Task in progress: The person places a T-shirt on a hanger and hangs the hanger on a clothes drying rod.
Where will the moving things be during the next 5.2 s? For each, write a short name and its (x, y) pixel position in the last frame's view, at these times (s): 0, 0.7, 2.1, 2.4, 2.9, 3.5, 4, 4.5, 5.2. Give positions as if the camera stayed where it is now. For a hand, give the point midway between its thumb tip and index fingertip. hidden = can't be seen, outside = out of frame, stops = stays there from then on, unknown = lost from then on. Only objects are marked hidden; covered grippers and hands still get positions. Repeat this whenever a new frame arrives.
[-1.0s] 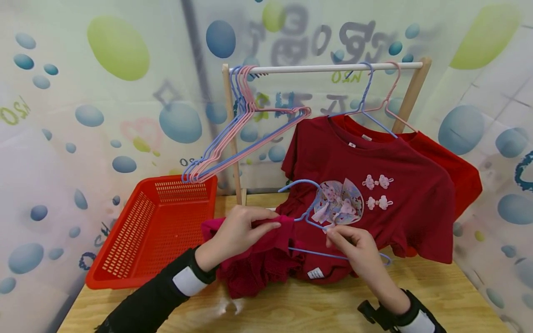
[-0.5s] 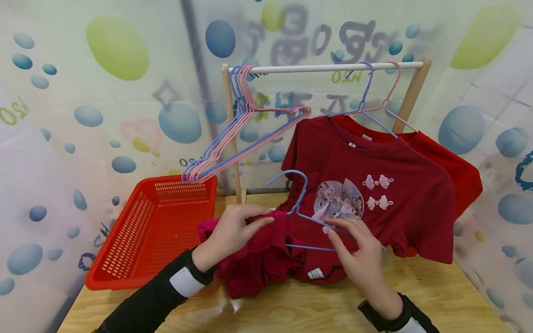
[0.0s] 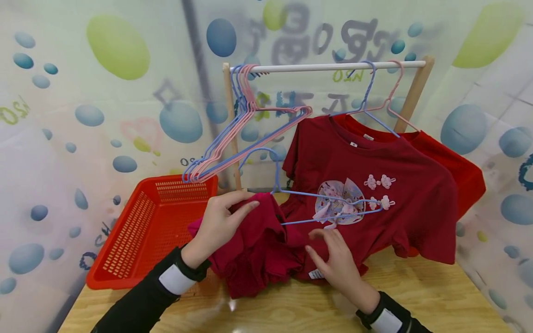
magenta T-shirt: (254, 245) (253, 244) (262, 239) (270, 239) (285, 238) (290, 241) (294, 244) (294, 246) (292, 249)
blue plastic hanger: (279, 199) (275, 199) (253, 182) (251, 182) (246, 185) (248, 193) (254, 198) (262, 203) (269, 207)
left hand: (266, 203) (266, 203) (242, 191) (241, 192) (237, 196) (239, 202) (246, 208) (252, 212) (258, 215)
right hand: (314, 241) (292, 240) (327, 223) (337, 220) (361, 201) (371, 200) (375, 203) (365, 210) (355, 221)

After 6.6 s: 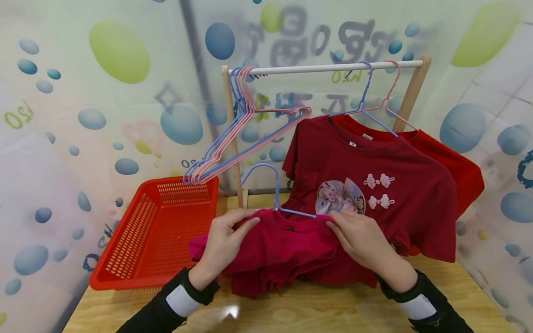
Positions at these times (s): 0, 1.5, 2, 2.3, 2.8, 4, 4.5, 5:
blue plastic hanger: (277, 211) (284, 211) (286, 211) (289, 211) (303, 209) (325, 205) (322, 203) (312, 206)
left hand: (266, 217) (273, 219) (275, 219) (276, 217) (266, 217) (216, 221) (214, 231) (208, 219)
right hand: (335, 227) (312, 222) (305, 218) (308, 216) (320, 216) (338, 209) (338, 206) (326, 214)

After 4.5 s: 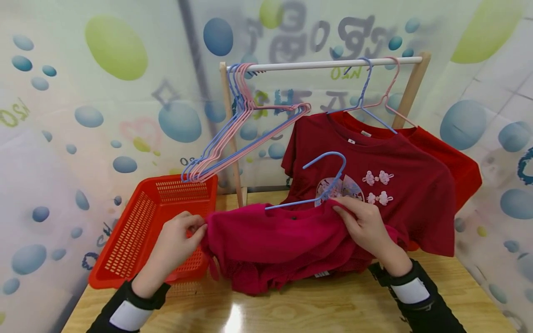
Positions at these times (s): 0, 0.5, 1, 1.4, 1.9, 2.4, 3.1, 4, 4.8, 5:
blue plastic hanger: (321, 201) (311, 204) (296, 209) (287, 207) (278, 205) (275, 204) (271, 201) (269, 196) (271, 205) (273, 203)
left hand: (213, 229) (207, 217) (241, 230) (238, 228) (231, 227) (228, 226) (227, 225) (226, 223) (233, 224) (238, 225)
right hand: (337, 204) (325, 212) (311, 216) (315, 215) (332, 220) (349, 226) (379, 223) (387, 226) (356, 219) (358, 219)

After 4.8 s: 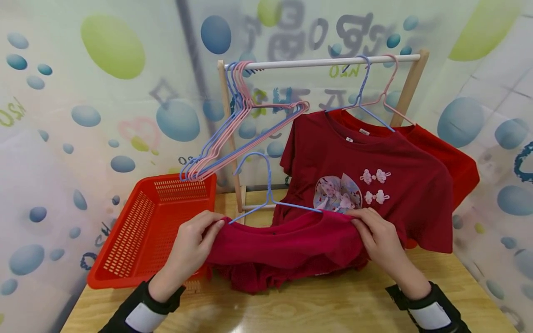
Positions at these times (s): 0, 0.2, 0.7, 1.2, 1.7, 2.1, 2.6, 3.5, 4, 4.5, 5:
magenta T-shirt: (287, 249) (288, 249) (290, 248) (291, 248) (287, 254) (289, 252) (293, 248) (298, 240) (311, 228) (323, 212) (331, 199)
blue plastic hanger: (270, 203) (272, 202) (263, 203) (261, 203) (276, 209) (288, 205) (310, 195) (322, 189) (340, 164) (354, 142) (361, 120)
left hand: (232, 223) (237, 224) (231, 223) (228, 221) (240, 225) (236, 221) (219, 223) (225, 220) (250, 234) stops
right hand: (355, 217) (357, 217) (367, 220) (381, 231) (353, 231) (361, 225) (379, 220) (391, 221) (402, 216) (407, 203) (412, 179)

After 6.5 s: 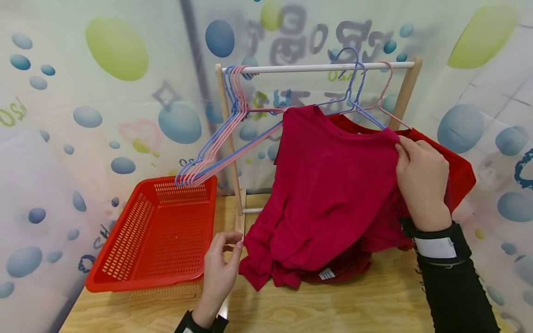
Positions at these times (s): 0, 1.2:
magenta T-shirt: (329, 192) (320, 198)
blue plastic hanger: (349, 101) (335, 113)
right hand: (405, 140) (390, 148)

